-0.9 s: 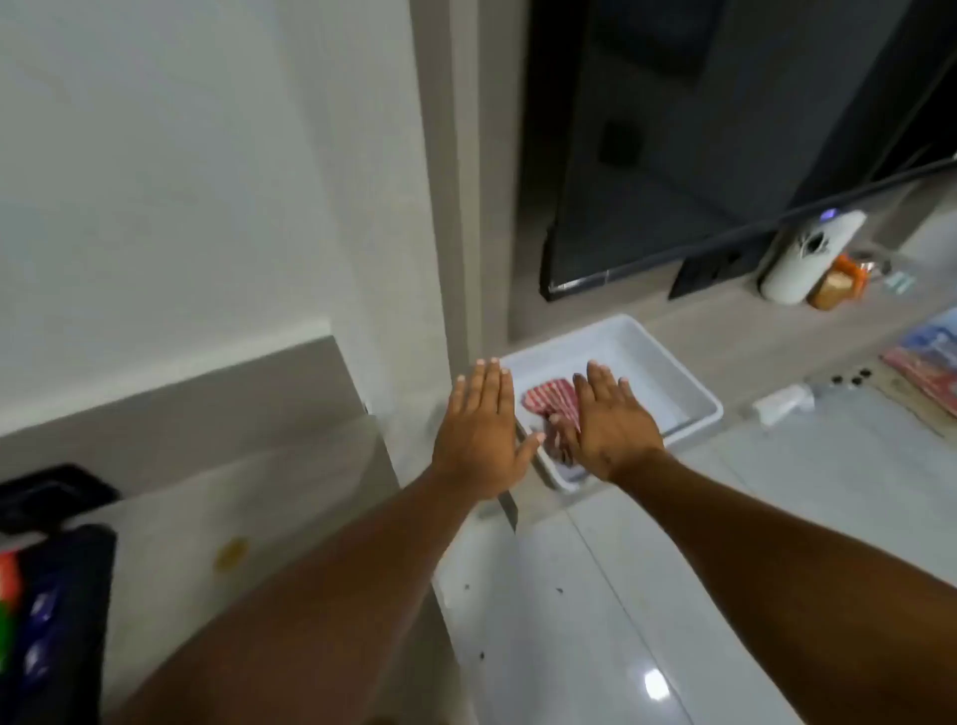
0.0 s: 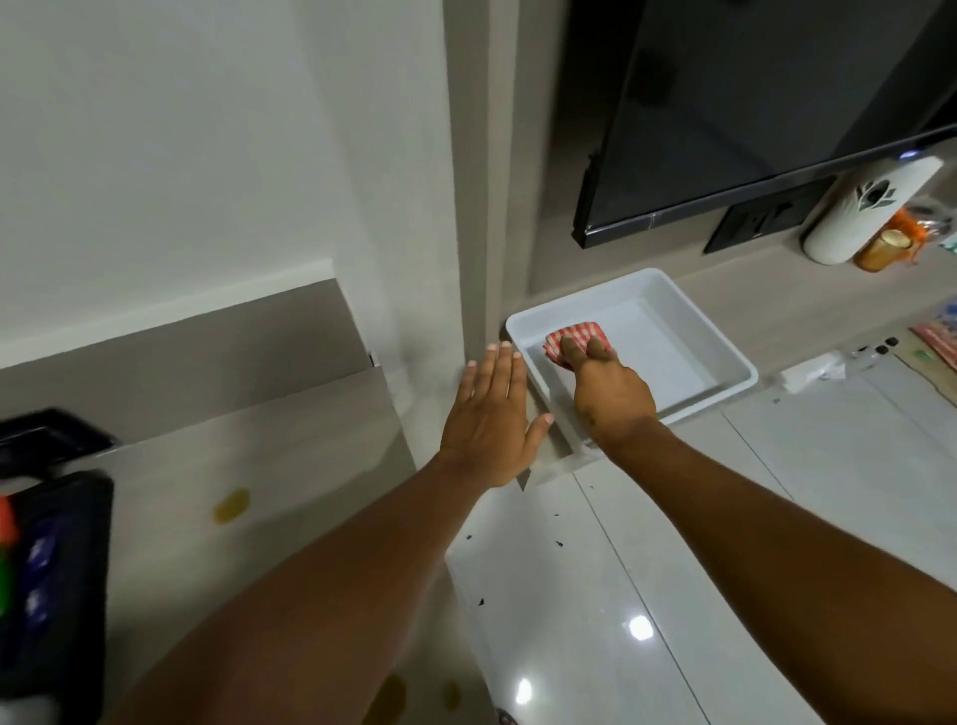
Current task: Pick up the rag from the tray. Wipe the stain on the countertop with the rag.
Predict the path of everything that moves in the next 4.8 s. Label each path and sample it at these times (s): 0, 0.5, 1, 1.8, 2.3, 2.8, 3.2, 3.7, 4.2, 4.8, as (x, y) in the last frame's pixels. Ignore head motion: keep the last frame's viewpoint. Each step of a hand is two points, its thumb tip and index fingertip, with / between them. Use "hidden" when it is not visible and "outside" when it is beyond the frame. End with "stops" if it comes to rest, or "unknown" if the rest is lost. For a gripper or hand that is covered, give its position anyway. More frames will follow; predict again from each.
red and white checkered rag: (576, 344) (401, 595) (384, 711) (346, 456) (261, 435) (302, 543) (225, 615) (280, 570) (380, 637) (385, 590)
left hand: (550, 415)/(517, 355) (314, 672)/(260, 578) outside outside/(168, 704) outside/(163, 701) outside/(160, 701) outside/(155, 714) outside/(158, 723) outside outside
right hand: (577, 393)/(568, 339) (421, 658)/(411, 574) outside/(393, 684) (334, 484)/(345, 440) (277, 467)/(257, 435) (313, 577)/(290, 535) (253, 654)/(195, 627) (282, 615)/(263, 566) (352, 687)/(358, 617) (354, 624)/(364, 564)

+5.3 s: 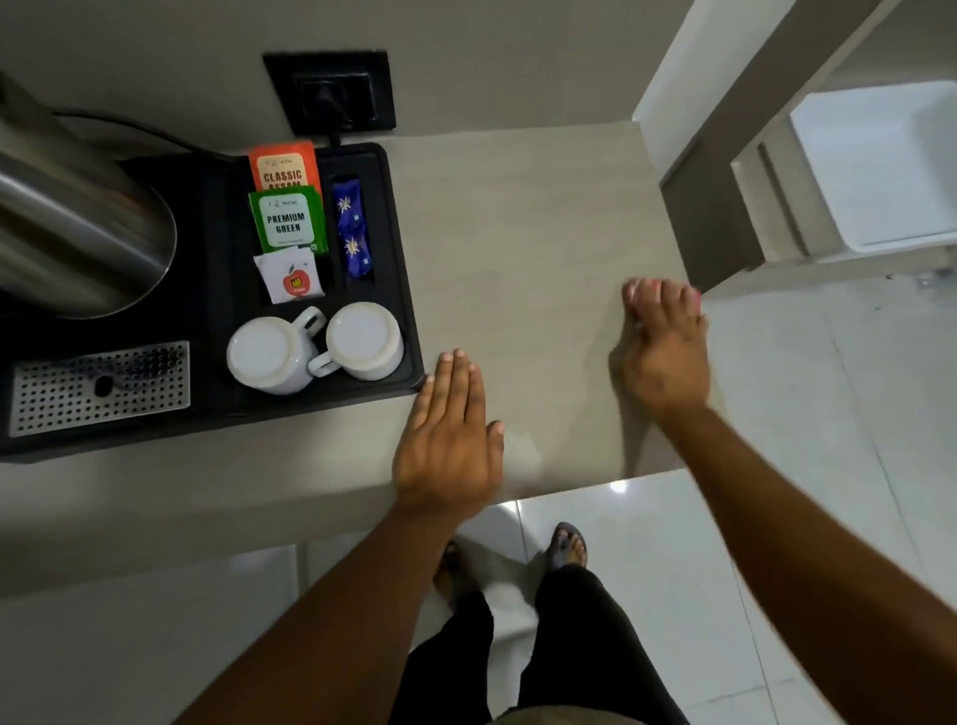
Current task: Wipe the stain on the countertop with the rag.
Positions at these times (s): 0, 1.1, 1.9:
red and white checkered rag: (662, 302) (489, 234) (710, 302)
left hand: (495, 422)/(467, 366) (490, 419)/(461, 365) (607, 360)/(575, 297)
right hand: (641, 335)/(637, 302) (488, 269)/(470, 236) (694, 356)/(690, 289)

